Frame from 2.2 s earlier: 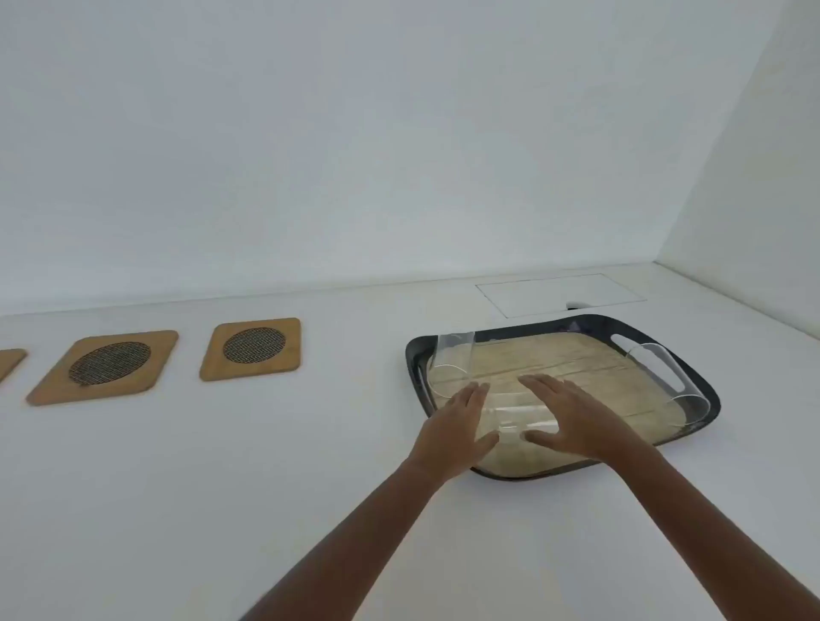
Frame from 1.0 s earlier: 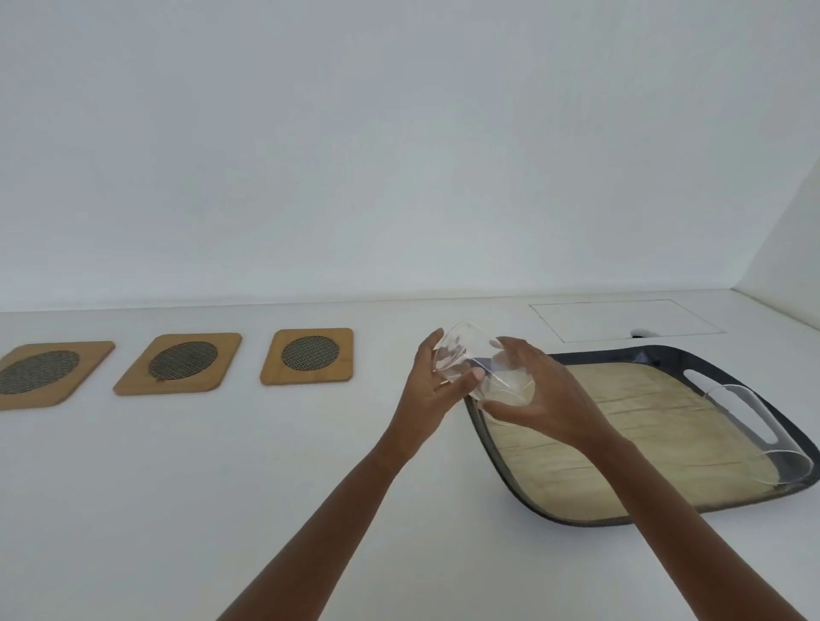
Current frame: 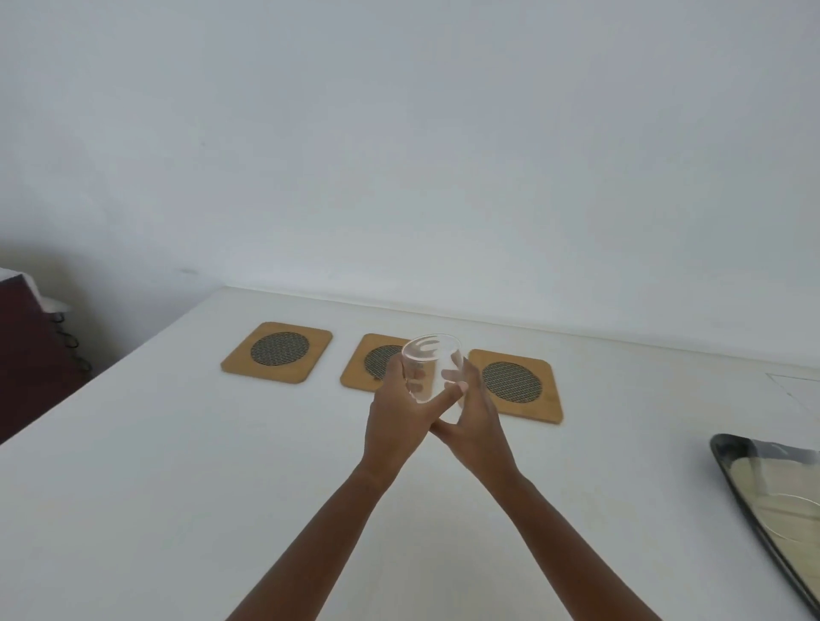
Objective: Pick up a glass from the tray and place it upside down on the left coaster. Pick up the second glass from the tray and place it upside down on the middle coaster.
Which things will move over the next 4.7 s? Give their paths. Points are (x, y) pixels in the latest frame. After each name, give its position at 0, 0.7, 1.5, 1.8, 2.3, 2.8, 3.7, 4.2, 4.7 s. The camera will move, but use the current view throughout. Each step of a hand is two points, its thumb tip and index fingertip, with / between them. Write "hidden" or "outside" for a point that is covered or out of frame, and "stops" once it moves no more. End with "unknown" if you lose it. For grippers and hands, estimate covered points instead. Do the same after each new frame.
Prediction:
clear drinking glass: (433, 374) (349, 358) (291, 303) (280, 300) (274, 316) stops
left hand: (464, 386)/(426, 354) (278, 387)/(255, 377) (262, 369)/(231, 359) (264, 363)/(227, 351) (270, 363)/(229, 352) (270, 365)/(230, 350) (268, 379)/(241, 375) (334, 418)/(313, 397) (475, 436)/(446, 405)
right hand: (411, 412)/(451, 352) (327, 371)/(350, 335) (271, 309)/(299, 279) (261, 306)/(285, 276) (255, 321)/(281, 292) (253, 323)/(280, 293) (289, 367)/(316, 343) (348, 407)/(361, 427) (492, 430)/(497, 441)

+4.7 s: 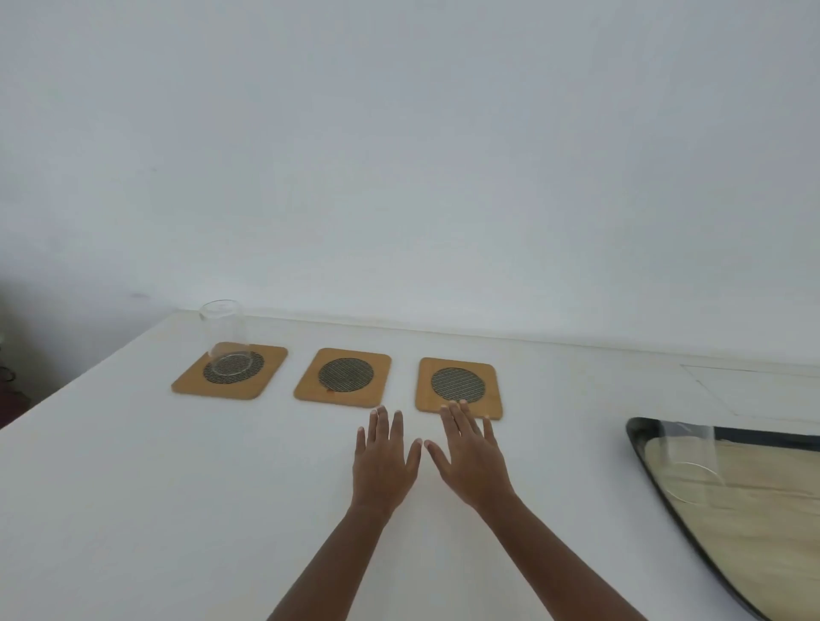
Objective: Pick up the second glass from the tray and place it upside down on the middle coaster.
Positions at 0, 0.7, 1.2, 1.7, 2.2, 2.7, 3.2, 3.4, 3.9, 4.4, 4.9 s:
clear drinking glass: (689, 461) (709, 460) (721, 460) (716, 457) (587, 414) (395, 409) (354, 381) (349, 371) (342, 338) (337, 337) (333, 339)
left hand: (420, 434)/(394, 408) (634, 471)/(587, 421) (628, 466)/(589, 428) (616, 451)/(589, 405) (524, 395)/(541, 417) (413, 398)/(422, 413) (387, 385)/(372, 385) (350, 364)/(356, 376) (311, 405)/(294, 379) (319, 392)/(306, 374) (321, 391)/(306, 374)
right hand: (434, 426)/(443, 439) (664, 451)/(690, 424) (671, 442)/(725, 445) (688, 421)/(687, 433) (586, 399)/(573, 411) (429, 412)/(424, 417) (355, 404)/(396, 370) (341, 384)/(383, 363) (336, 353)/(373, 334) (328, 354)/(364, 335) (325, 357)/(361, 337)

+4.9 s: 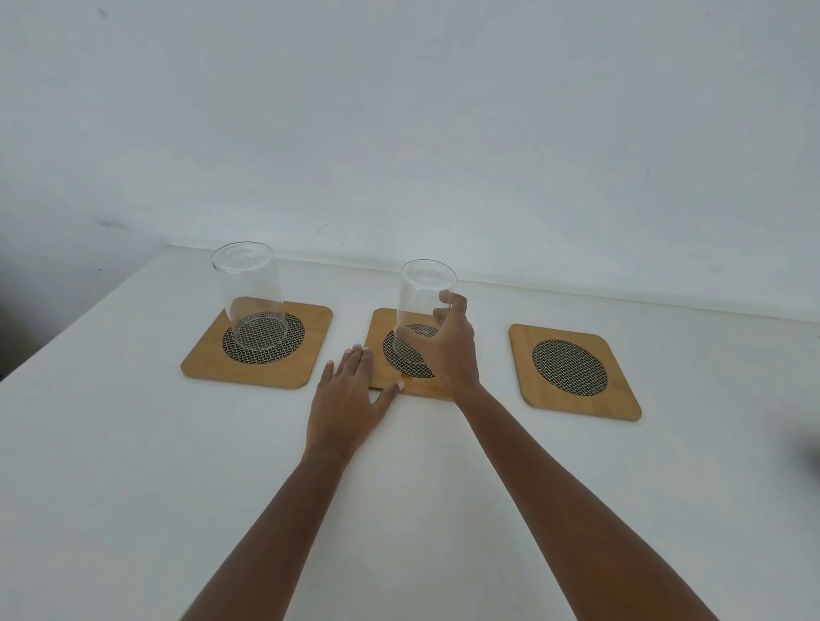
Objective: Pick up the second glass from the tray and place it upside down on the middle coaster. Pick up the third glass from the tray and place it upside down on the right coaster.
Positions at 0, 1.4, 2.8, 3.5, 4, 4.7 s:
clear drinking glass: (424, 311) (400, 309) stops
left hand: (402, 383)/(365, 348) (560, 486)/(481, 440) outside outside outside outside
right hand: (396, 329)/(441, 298) (623, 509)/(610, 442) outside outside outside outside

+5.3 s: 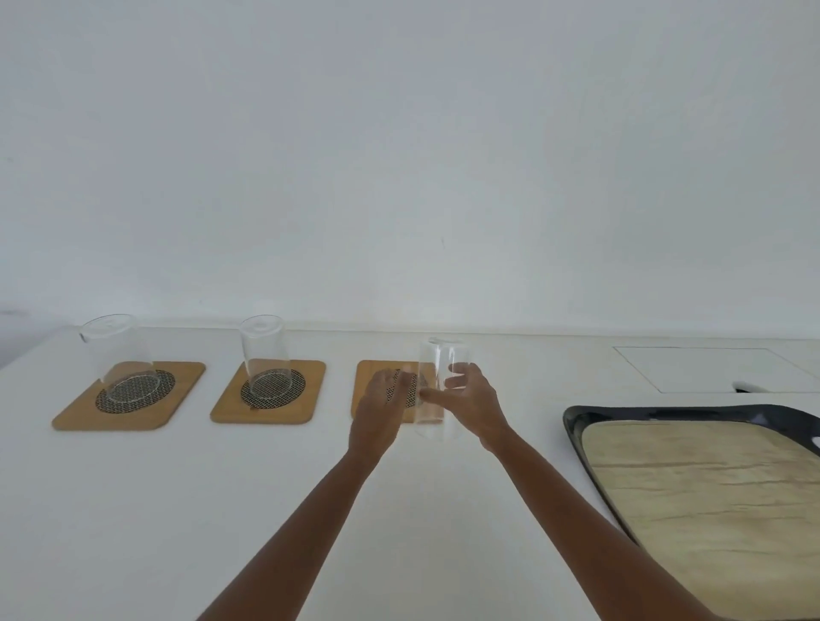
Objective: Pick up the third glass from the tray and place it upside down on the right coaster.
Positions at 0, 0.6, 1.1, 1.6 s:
clear drinking glass: (443, 385) (405, 355) (399, 356) (396, 357)
left hand: (409, 368)/(402, 372) (386, 419)/(349, 390) stops
right hand: (420, 391)/(447, 367) (387, 366)/(417, 340) (379, 369)/(410, 343) (376, 370)/(408, 343)

